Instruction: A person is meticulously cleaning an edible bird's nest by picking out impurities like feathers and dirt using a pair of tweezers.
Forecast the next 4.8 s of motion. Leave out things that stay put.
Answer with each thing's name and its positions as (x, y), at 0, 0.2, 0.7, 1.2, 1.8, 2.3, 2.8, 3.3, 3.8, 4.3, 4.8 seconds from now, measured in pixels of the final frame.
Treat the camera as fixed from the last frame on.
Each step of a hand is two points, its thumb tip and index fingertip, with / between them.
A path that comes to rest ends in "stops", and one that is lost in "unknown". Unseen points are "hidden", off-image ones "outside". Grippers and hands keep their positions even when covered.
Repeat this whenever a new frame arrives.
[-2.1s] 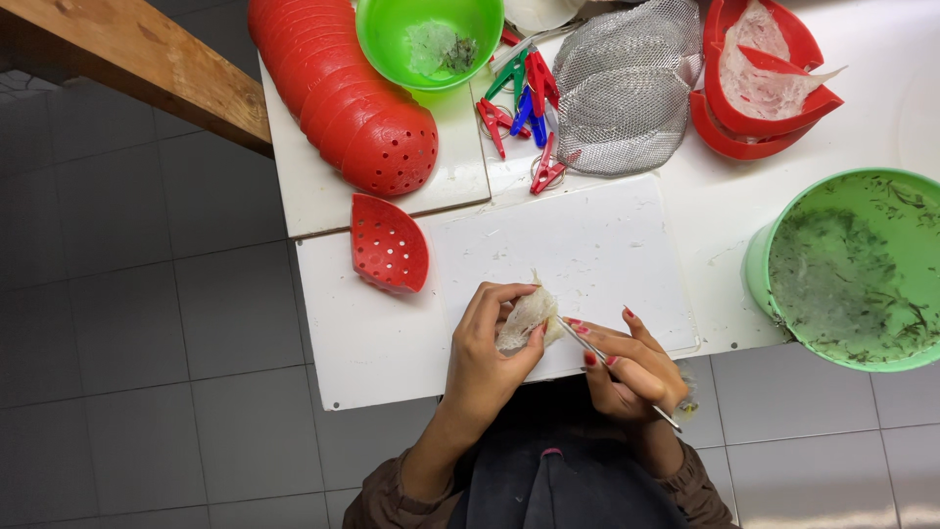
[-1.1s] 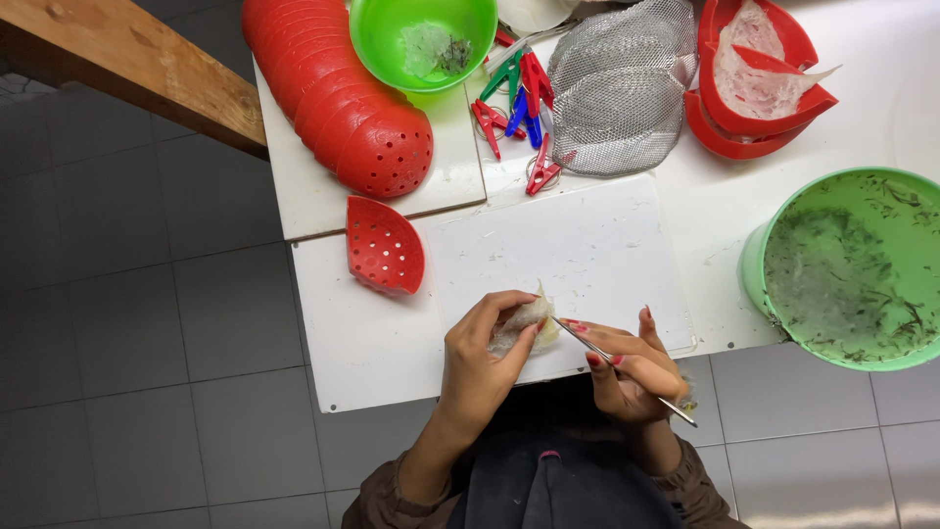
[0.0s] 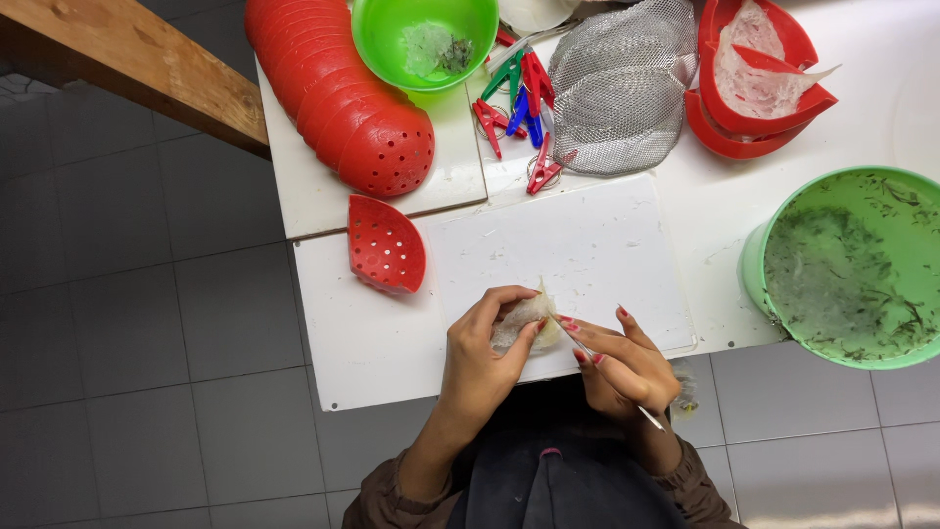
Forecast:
metal tweezers: (607, 372) (606, 372) (613, 367) (663, 375) (625, 368) (618, 368) (621, 370) (624, 370) (625, 371) (611, 370) (723, 397)
right hand: (570, 353)/(593, 368) (572, 353)/(597, 367) (582, 346)/(604, 364) (631, 352)/(660, 361) (592, 348)/(628, 366) (586, 347)/(616, 363) (590, 348)/(616, 362) (590, 351)/(619, 364) (593, 354)/(622, 366) (578, 343)/(603, 359) (698, 369)/(734, 394)

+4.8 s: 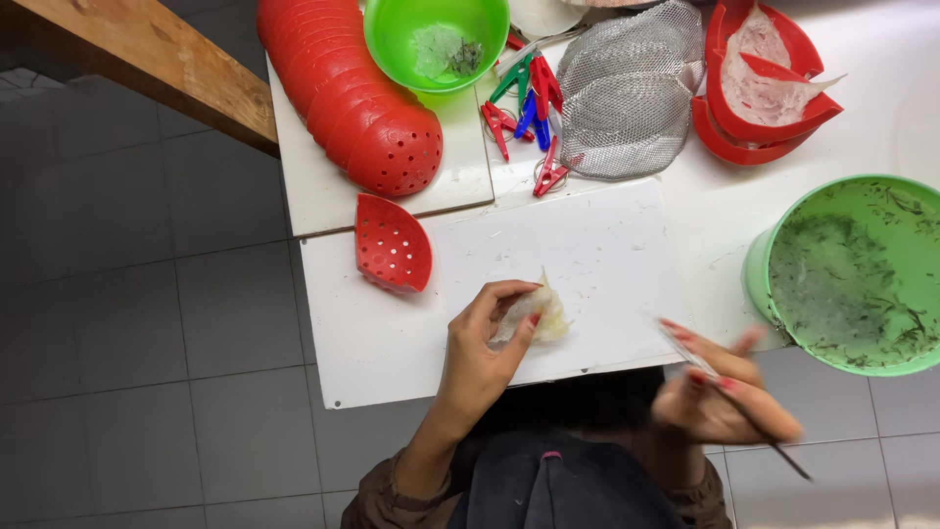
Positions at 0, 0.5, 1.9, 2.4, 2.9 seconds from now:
metal tweezers: (730, 398) (873, 451) (593, 289) stops
red perforated nest mold: (392, 244) (392, 244) (397, 243) (570, 259) (592, 355)
small whitish bird's nest: (535, 313) (537, 293) (535, 344) (536, 407) (584, 358)
left hand: (534, 317)/(533, 290) (510, 328)/(524, 275) (535, 330)/(524, 290) (539, 375)/(551, 343) (546, 358)/(600, 344)
right hand: (705, 370)/(741, 395) (879, 510)/outside (415, 251)/(441, 216) (607, 222)/(598, 201) (590, 311)/(583, 296)

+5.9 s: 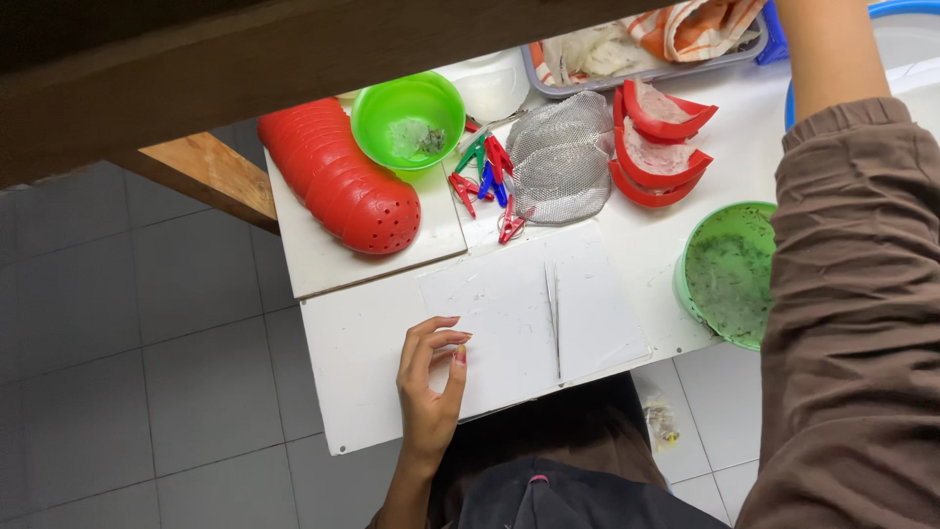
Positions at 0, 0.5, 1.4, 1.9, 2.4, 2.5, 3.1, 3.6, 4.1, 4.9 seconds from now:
metal tweezers: (554, 323) (554, 323) (554, 323) (554, 323) (554, 323) (554, 323) (569, 332) (681, 316) (608, 354) (588, 365)
triangular whitish bird's nest: hidden hidden (530, 321) (518, 331) (514, 343) (512, 344) (512, 377) (521, 359) stops
orange and white towel: (696, 28) (696, 28) (696, 28) (609, 50) (528, 70) (516, 85) (535, 97) stops
left hand: (458, 350)/(468, 341) (455, 346)/(464, 338) (521, 332)/(512, 304) (514, 340)/(502, 317) (512, 349)/(501, 338) (507, 350)/(497, 341) (516, 403)/(495, 369) (496, 353)/(492, 308) (504, 350)/(503, 330) (495, 344)/(491, 319)

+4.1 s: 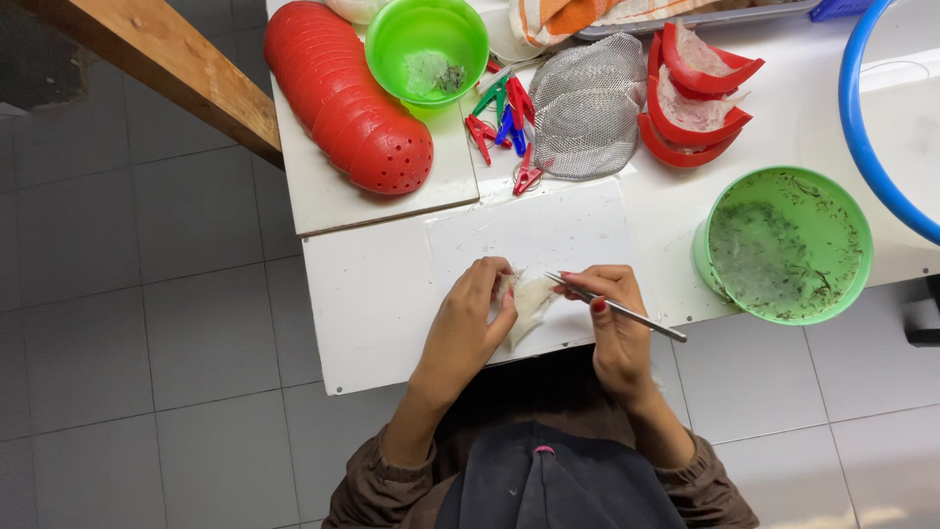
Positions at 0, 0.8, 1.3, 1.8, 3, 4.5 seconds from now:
metal tweezers: (615, 307) (593, 317) (751, 345) (566, 326) (580, 322) (768, 342)
right hand: (603, 295)/(569, 278) (573, 308)/(589, 317) (721, 315)/(745, 337) (542, 317)/(567, 329) (562, 311)/(583, 323) (736, 312)/(770, 335)

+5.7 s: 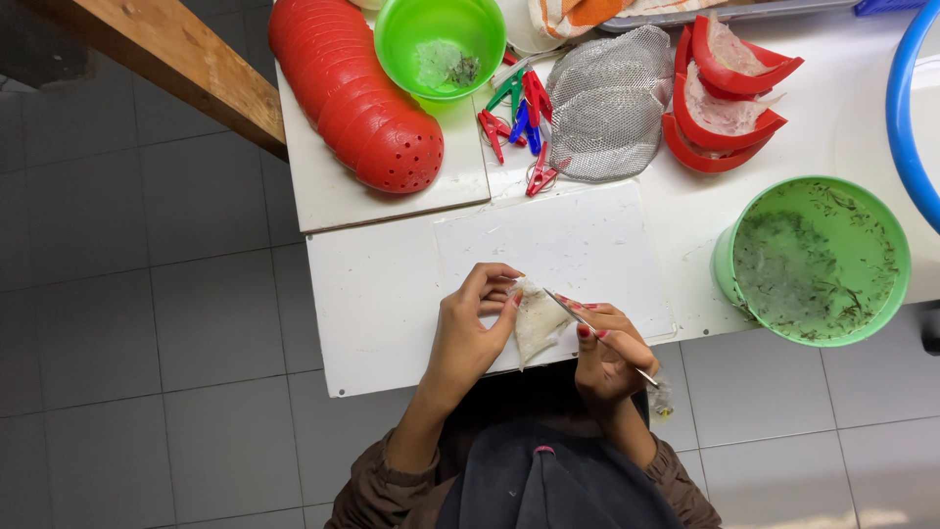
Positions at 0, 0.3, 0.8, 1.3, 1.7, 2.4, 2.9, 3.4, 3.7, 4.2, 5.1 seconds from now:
metal tweezers: (601, 336) (595, 337) (677, 350) (603, 346) (595, 338) (596, 337) (599, 338) (595, 335) (603, 336) (603, 336) (599, 328)
right hand: (576, 326)/(596, 339) (569, 325)/(592, 338) (664, 336)/(698, 359) (582, 335)/(614, 350) (572, 328)/(598, 341) (573, 326)/(598, 340) (574, 327)/(598, 337) (576, 325)/(597, 337) stops

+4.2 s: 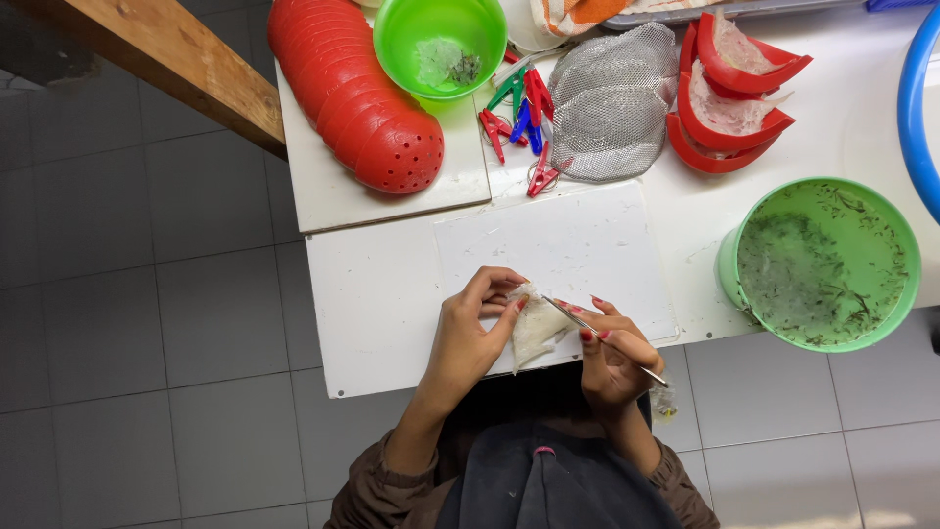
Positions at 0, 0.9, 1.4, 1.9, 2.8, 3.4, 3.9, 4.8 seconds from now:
metal tweezers: (604, 341) (599, 333) (606, 336) (611, 341) (663, 356) (606, 345) (601, 342) (596, 338)
right hand: (577, 330)/(600, 339) (578, 325)/(602, 336) (584, 324)/(605, 337) (589, 330)/(612, 342) (649, 343)/(686, 364) (581, 331)/(610, 349) (577, 329)/(603, 345) (570, 328)/(596, 341)

